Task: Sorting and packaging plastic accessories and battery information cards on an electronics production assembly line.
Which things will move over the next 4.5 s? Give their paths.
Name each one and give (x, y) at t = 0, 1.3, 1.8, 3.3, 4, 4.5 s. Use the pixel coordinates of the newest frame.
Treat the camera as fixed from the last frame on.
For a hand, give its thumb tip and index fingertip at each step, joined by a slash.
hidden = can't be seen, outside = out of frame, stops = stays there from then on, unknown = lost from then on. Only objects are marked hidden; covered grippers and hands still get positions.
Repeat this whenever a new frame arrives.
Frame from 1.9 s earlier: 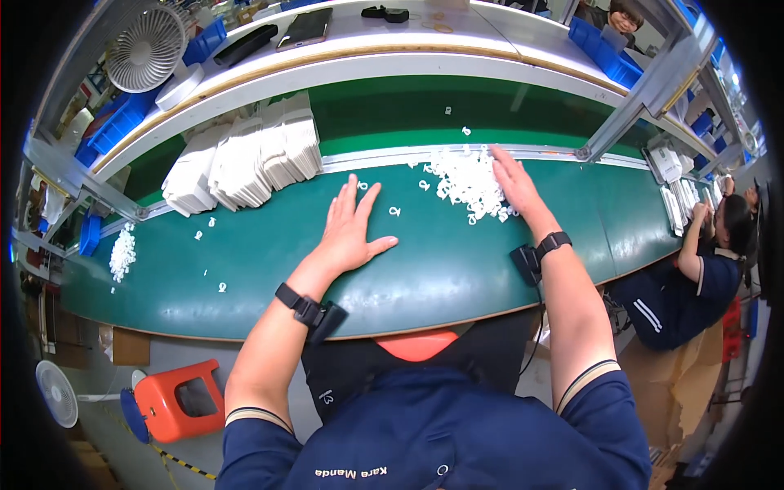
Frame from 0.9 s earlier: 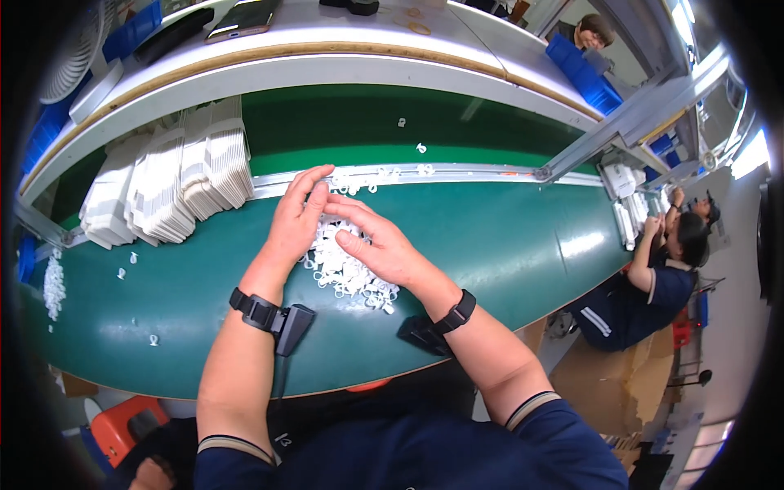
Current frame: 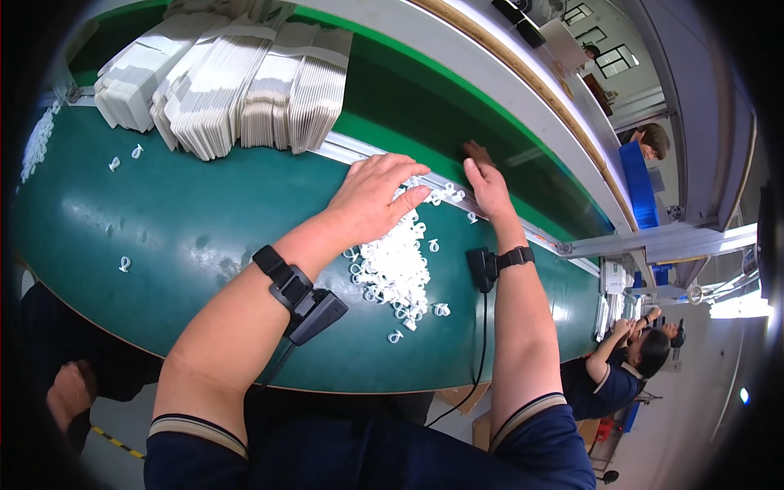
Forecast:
pile of white plastic hooks: (392, 260) (388, 255) (389, 250) stops
left hand: (421, 192)/(421, 170) (416, 191)/(420, 175) (409, 180)/(417, 167) (413, 192)/(417, 182) (364, 185)/(376, 173) (396, 213)/(405, 191)
right hand: (466, 161)/(468, 144) (485, 199)/(480, 174) (436, 225)/(437, 180) (448, 302)/(456, 256) (432, 220)/(439, 192) (420, 207)/(423, 198)

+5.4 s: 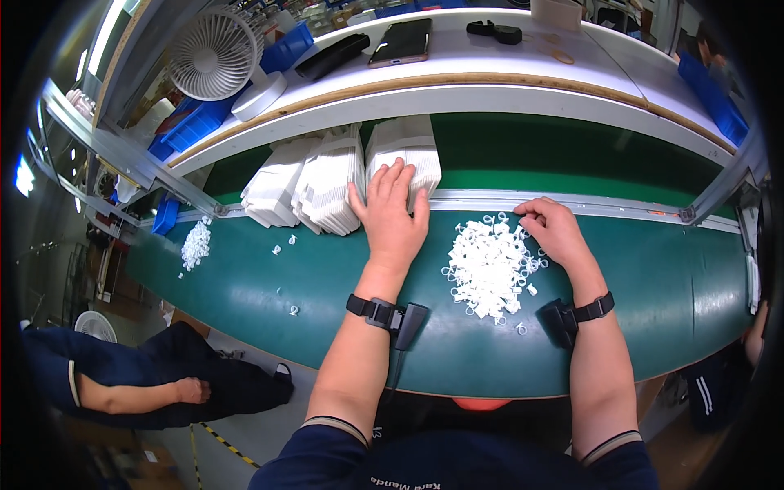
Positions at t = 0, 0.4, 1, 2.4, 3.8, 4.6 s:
stack of flat white battery boxes: (403, 153) (409, 156) (425, 158) (432, 161) (453, 161) (451, 161)
white paper band: hidden hidden hidden (413, 166) (431, 169) (429, 171)
left hand: (418, 193)/(411, 170) (441, 210)/(433, 170) (474, 231)/(489, 222) (401, 180)/(401, 163) (436, 185)/(424, 184) (433, 188)/(428, 186)

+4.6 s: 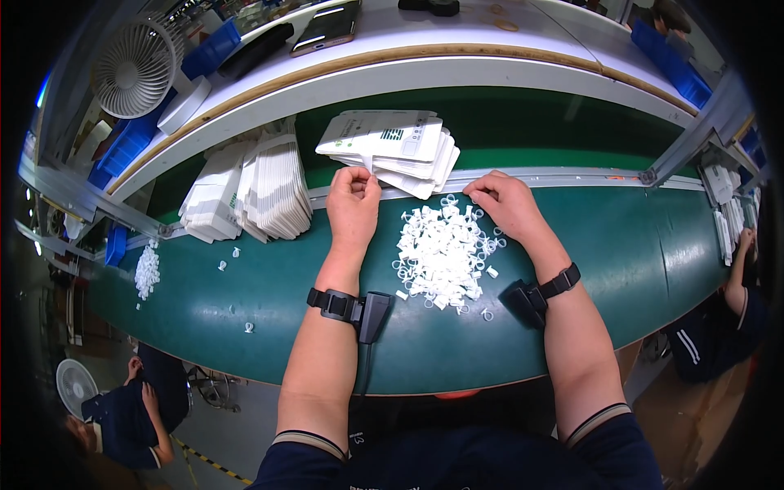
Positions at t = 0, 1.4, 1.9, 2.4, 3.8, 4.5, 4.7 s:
stack of flat white battery boxes: (391, 147) (391, 149) (374, 139) (357, 147) (387, 156) (398, 158) (398, 158)
stack of flat white battery boxes: hidden hidden hidden hidden (422, 114) (439, 115) (433, 119)
white paper band: (368, 160) (383, 160) (385, 163) (388, 167) hidden hidden hidden
left hand: (374, 178)/(368, 176) (383, 173)/(380, 175) (390, 172)/(392, 172) (393, 168)/(399, 173) (337, 158)/(345, 160) (386, 169)/(384, 169) (381, 169)/(379, 167)
right hand: (474, 195)/(471, 190) (474, 169)/(465, 150) (392, 177)/(381, 167) (396, 166)/(393, 160) (430, 146)/(453, 112) (445, 137)/(464, 98) (440, 152)/(461, 100)

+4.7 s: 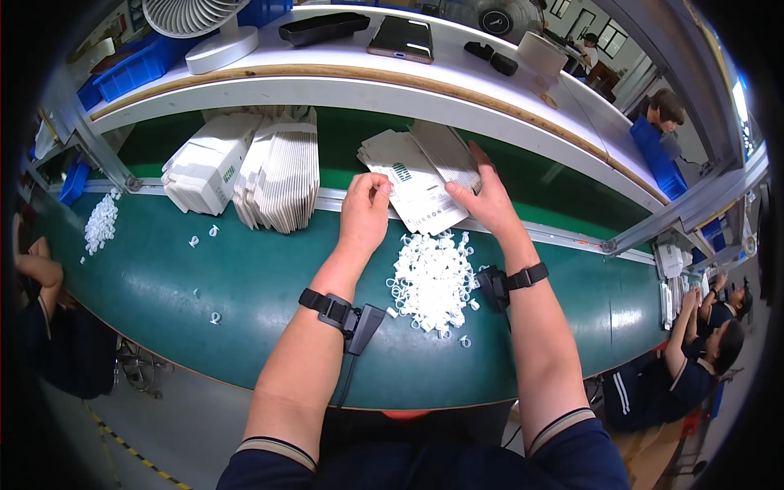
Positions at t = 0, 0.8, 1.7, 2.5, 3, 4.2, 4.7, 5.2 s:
stack of flat white battery boxes: (413, 181) (413, 181) (413, 181) (413, 181) (413, 181) (413, 181) (399, 182) (386, 182)
stack of flat white battery boxes: (447, 154) (447, 164) (459, 162) (469, 175) (477, 179) stops
left hand: (387, 186)/(385, 184) (377, 187)/(379, 186) (382, 190)/(382, 187) (381, 189)/(380, 188) (381, 184)/(381, 184) (377, 191)/(370, 179) (383, 192)/(365, 167) (380, 189)/(359, 163)
right hand: (447, 187)/(475, 145) (451, 217)/(472, 158) (476, 179)/(499, 152) (492, 180)/(506, 169) (522, 187)/(536, 176) (481, 197)/(473, 183) (431, 167)/(439, 189) (414, 180)/(412, 208)

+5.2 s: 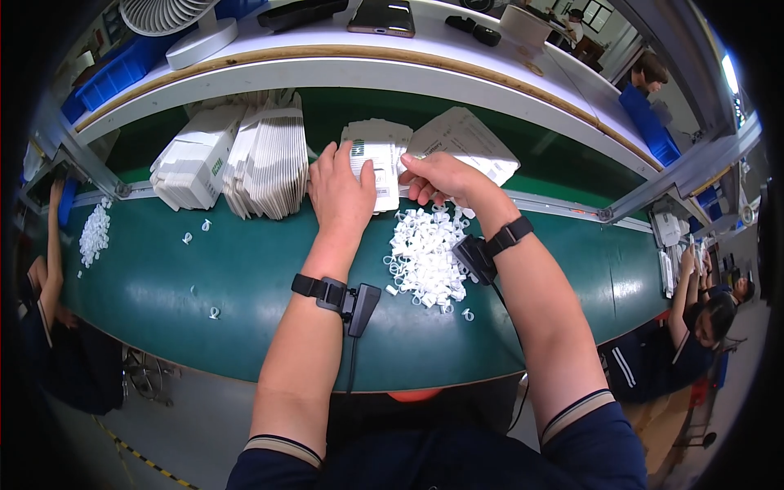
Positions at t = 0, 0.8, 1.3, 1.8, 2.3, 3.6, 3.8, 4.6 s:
single flat white battery box: hidden hidden (354, 132) (444, 221) (456, 256) (460, 229) stops
single white plastic hook: hidden (476, 244) (481, 212) hidden hidden hidden hidden hidden
left hand: (371, 166)/(348, 142) (354, 177)/(365, 155) (323, 148)/(320, 125) (449, 218)/(479, 232) (436, 211)/(439, 209) (443, 212)/(443, 211) (442, 211)/(442, 210) (445, 216)/(447, 212)
right hand: (406, 155)/(406, 184) (482, 238)/(483, 230) (486, 207)/(484, 206) (479, 187)/(463, 188) (463, 223)/(468, 233) (455, 211)/(460, 207) stops

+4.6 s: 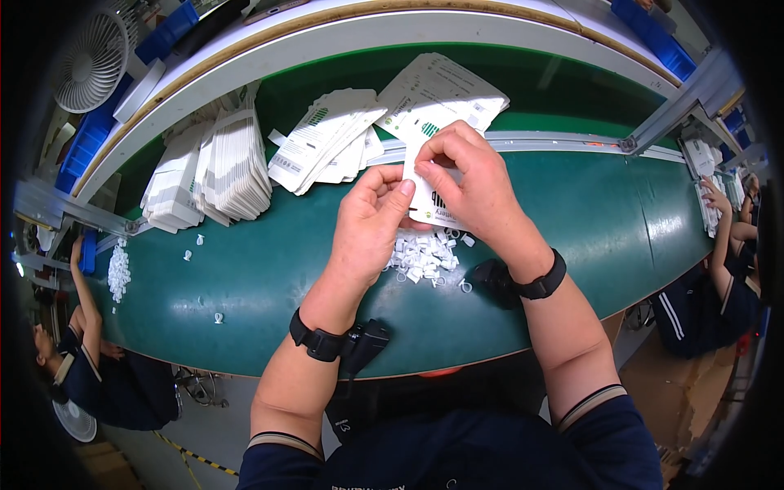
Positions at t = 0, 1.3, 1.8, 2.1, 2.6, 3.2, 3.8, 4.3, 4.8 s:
single flat white battery box: (431, 194) (409, 205) (399, 208) (401, 210) (417, 208) (411, 207) (401, 203) (388, 212) (384, 206)
left hand: (410, 179)/(417, 173) (357, 185)/(357, 172) (326, 184)/(335, 161) (327, 188)/(340, 168) (358, 188)/(363, 162) (359, 193)/(357, 173) (315, 177)/(339, 160) (319, 185)/(338, 167) (302, 177)/(336, 160)
right hand: (424, 169)/(429, 163) (404, 169)/(409, 159) (401, 171)/(406, 161) (398, 174)/(404, 163) (408, 167)/(412, 157) (404, 169)/(411, 160) (408, 168)/(418, 153) (397, 188)/(408, 165) (392, 181)/(400, 158)

